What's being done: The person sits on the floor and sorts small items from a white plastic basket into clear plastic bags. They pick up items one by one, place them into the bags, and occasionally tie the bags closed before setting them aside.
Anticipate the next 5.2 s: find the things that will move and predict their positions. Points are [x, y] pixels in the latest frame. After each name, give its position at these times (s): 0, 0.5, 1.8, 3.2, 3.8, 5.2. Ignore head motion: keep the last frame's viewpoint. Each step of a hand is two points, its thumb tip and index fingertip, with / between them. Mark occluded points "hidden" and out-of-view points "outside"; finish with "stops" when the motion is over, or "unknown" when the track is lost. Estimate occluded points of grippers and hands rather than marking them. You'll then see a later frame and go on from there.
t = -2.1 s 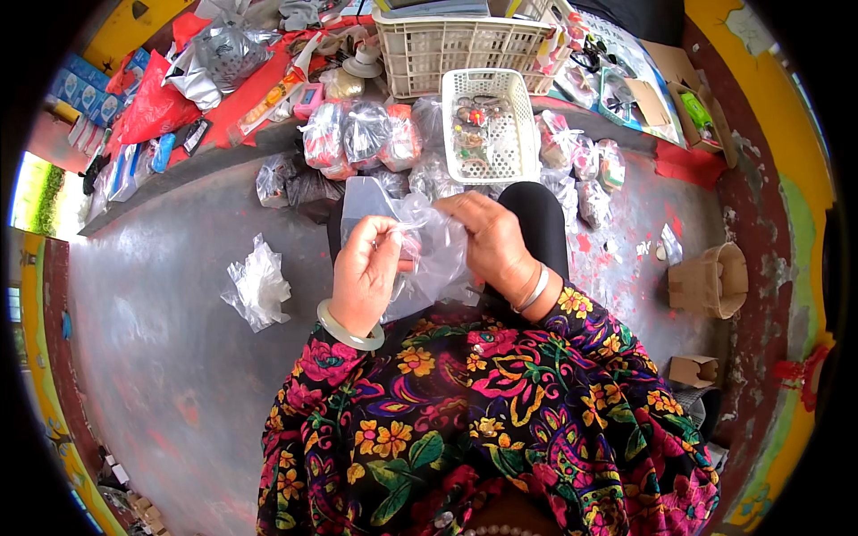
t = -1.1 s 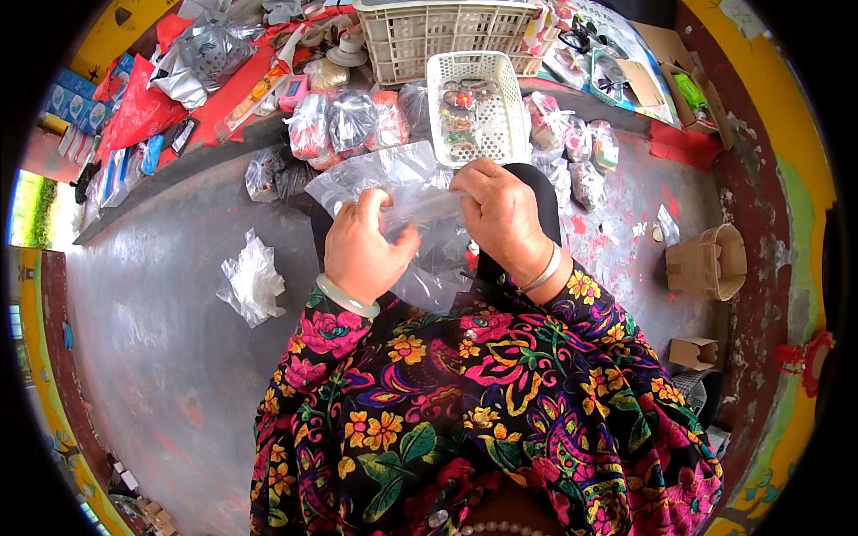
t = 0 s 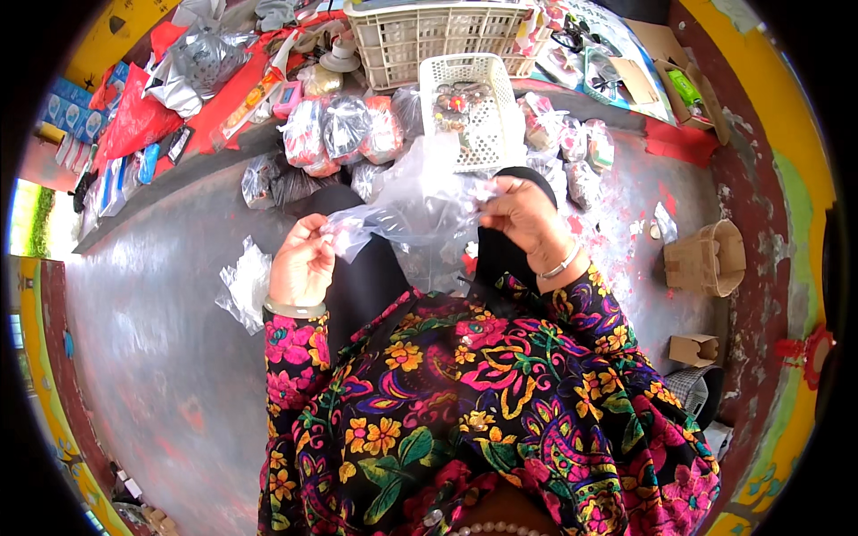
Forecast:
clear plastic bag: [418, 204] [427, 248] [404, 192] [406, 235] [409, 126] [375, 130]
left hand: [323, 233]/[322, 218] [330, 232]/[333, 226] [314, 227]/[316, 219] [312, 224]/[322, 228] [322, 178]/[318, 180] [322, 145]/[319, 154]
right hand: [484, 203]/[475, 192] [486, 213]/[486, 222] [479, 204]/[476, 207] [480, 204]/[481, 212] [460, 50]/[454, 56] [444, 71]/[445, 80]

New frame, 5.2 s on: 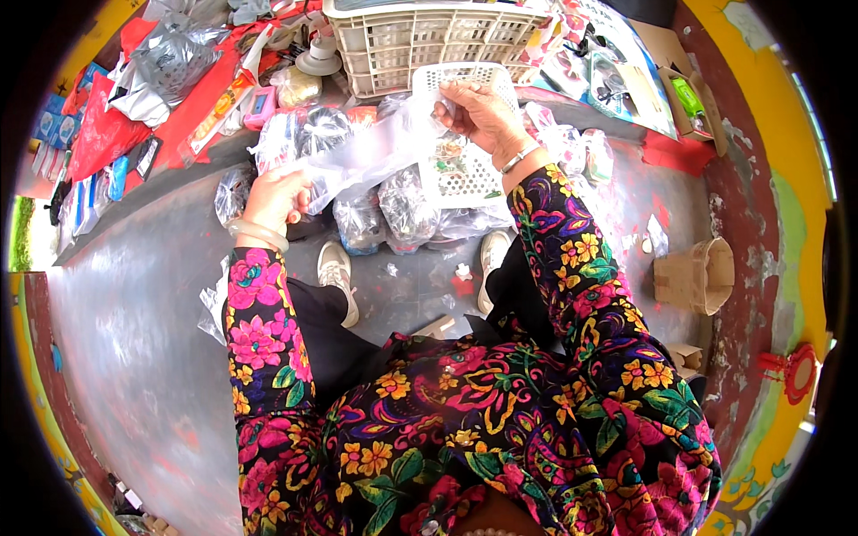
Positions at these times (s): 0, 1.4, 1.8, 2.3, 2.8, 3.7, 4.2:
clear plastic bag: [369, 155] [369, 162] [358, 182] [362, 180] [377, 198] [377, 207] [366, 205]
hair ties with pale ornaments: [450, 113] [451, 115] [361, 203] [381, 181] hidden hidden hidden
green hair ties: [449, 158] [449, 158] [449, 158] [449, 158] [449, 158] [394, 183] [369, 197]
left hand: [309, 173]/[306, 182] [317, 156]/[339, 159] [307, 149]/[336, 151] [299, 156]/[326, 158] [310, 156]/[335, 161] [312, 160]/[333, 164] [319, 169]/[342, 175]
right hand: [446, 87]/[447, 97] [457, 92]/[450, 88] [374, 195]/[374, 196] [397, 189]/[404, 169] [446, 126]/[439, 128] [472, 128]/[471, 126] [388, 198]/[388, 198]

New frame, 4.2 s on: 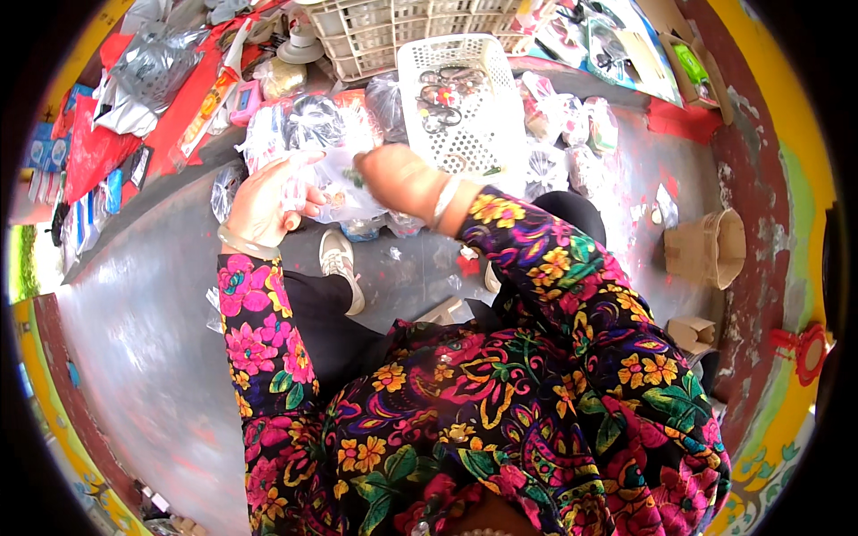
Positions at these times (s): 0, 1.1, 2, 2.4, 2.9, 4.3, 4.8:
clear plastic bag: [346, 185] [394, 190] [389, 190] [362, 198] [383, 191] [362, 199] [367, 190]
green hair ties: [354, 176] [389, 197] [382, 190] [367, 207] [372, 191] [354, 206] [357, 195]
left hand: [295, 156]/[320, 158] [313, 151]/[339, 153] [306, 149]/[334, 149] [303, 151]/[329, 151] [305, 149]/[330, 148] [297, 153]/[321, 153] [289, 148]/[313, 149]
right hand: [372, 175]/[372, 175] [480, 132]/[482, 130] [485, 155]/[485, 148] [458, 161]/[462, 155] [464, 163]/[464, 155] [396, 120]/[389, 107] [524, 93]/[527, 87]

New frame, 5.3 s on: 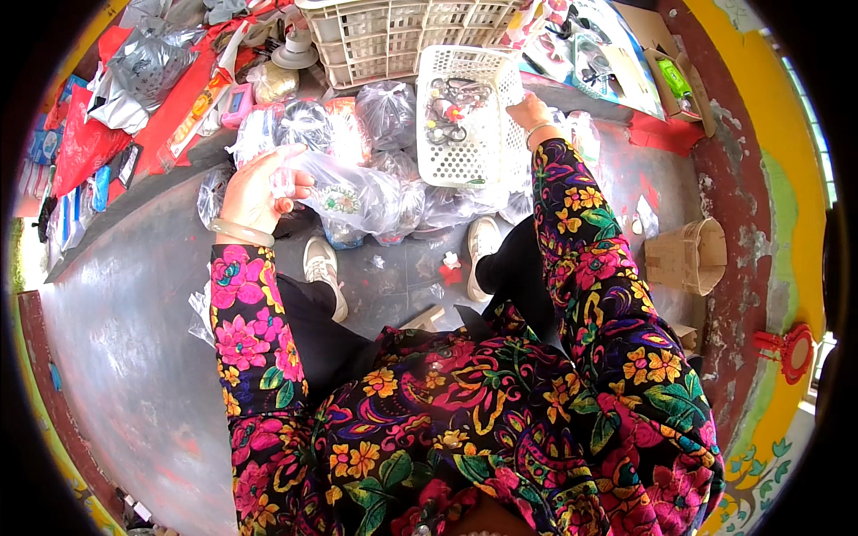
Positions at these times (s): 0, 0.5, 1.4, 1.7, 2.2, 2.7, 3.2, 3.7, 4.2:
clear plastic bag: [347, 194] [336, 190] [370, 166] [371, 151] [376, 138] [382, 138] [375, 146] [376, 146] [373, 164]
green hair ties: [339, 200] [335, 196] [371, 164] [383, 155] [380, 152] [384, 156] [377, 161] [378, 161] hidden
black looped hair ties: [445, 134] [445, 134] [445, 134] [445, 134] [445, 134] [445, 134] [434, 138] [445, 86] [363, 151]
left hand: [281, 147]/[302, 148] [266, 144]/[291, 140] [322, 176]/[329, 185] [316, 164]/[335, 168] [335, 154]/[347, 158] [348, 139]/[357, 143] [337, 145]/[348, 149] [332, 148]/[349, 151] [331, 149]/[348, 155]
right hand: [510, 103]/[525, 97] [381, 190]/[400, 187] [397, 111]/[407, 110] [397, 99]/[410, 102] [410, 94]/[421, 83] [470, 117]/[479, 117] [461, 141]/[468, 145] [485, 92]/[478, 84] [379, 147]/[376, 147]

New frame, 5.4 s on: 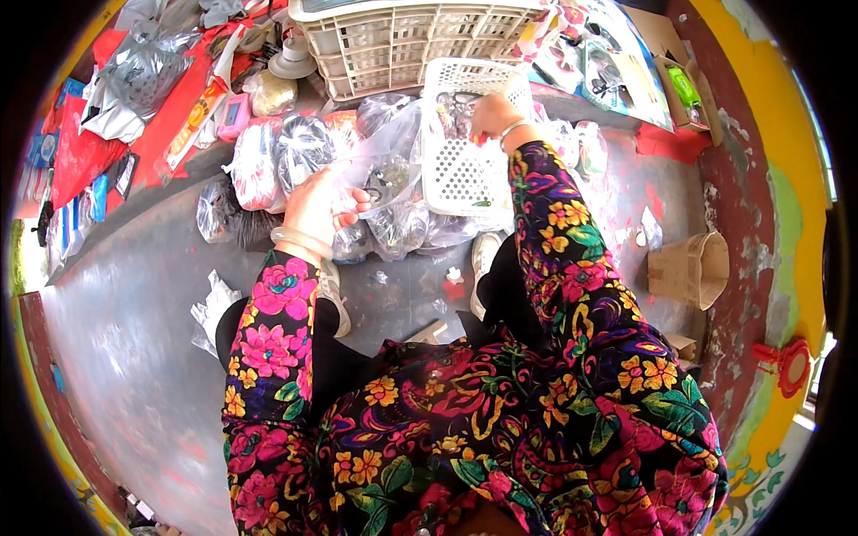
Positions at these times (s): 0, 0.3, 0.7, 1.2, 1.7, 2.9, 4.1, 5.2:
clear plastic bag: [385, 167] [388, 171] [388, 164] [390, 168] [391, 172] [392, 170] [383, 177] [358, 193]
dark hair ties with red bead: [476, 134] [401, 136] [380, 176] [381, 175] hidden hidden hidden hidden
pink hair ties with ornaments: hidden hidden hidden [457, 124] [464, 166] [466, 183] [419, 120] [361, 185]
left hand: [343, 163]/[354, 165] [343, 163]/[360, 163] [340, 166]/[355, 170] [338, 165]/[351, 161] [339, 171]/[353, 164] [341, 169]/[355, 163] [334, 182]/[343, 169] [333, 198]/[338, 181]
right hand: [479, 132]/[482, 127] [410, 134]/[410, 126] [432, 110]/[419, 109] [463, 115]/[462, 113] [476, 134]/[475, 129] [463, 163]/[466, 153] [444, 129]/[437, 119] [382, 186]/[382, 177]

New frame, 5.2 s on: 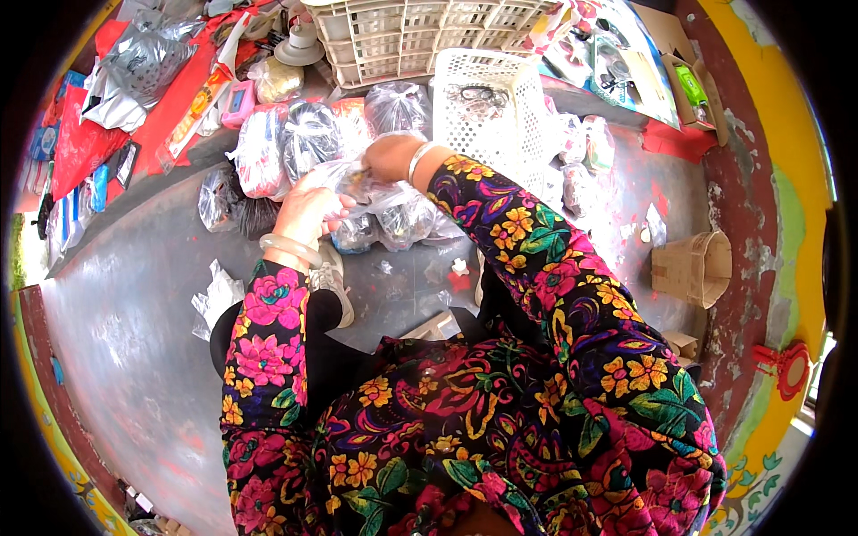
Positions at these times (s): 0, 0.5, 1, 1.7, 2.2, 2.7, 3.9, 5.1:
clear plastic bag: [357, 184] [357, 163] [377, 160] [385, 157] [383, 159] [380, 160] [362, 164] [382, 158]
pink hair ties with ornaments: [359, 176] [354, 180] [377, 164] hidden hidden hidden hidden hidden
dark brown hair ties: [477, 95] [477, 95] [477, 95] [470, 96] [472, 117] [472, 121] [360, 159] [369, 161]
left hand: [331, 189]/[335, 171] [334, 183]/[335, 174] [335, 165]/[349, 168] [339, 156]/[356, 157] [340, 156]/[355, 158] [341, 157]/[356, 160] [324, 159]/[337, 160] [333, 155]/[348, 155]
right hand: [381, 176]/[381, 167] [395, 131]/[396, 129] [408, 133]/[407, 129] [482, 100]/[479, 91] [491, 123]/[490, 119] [489, 110]/[487, 106] [375, 160]/[380, 167] [493, 126]/[501, 108]

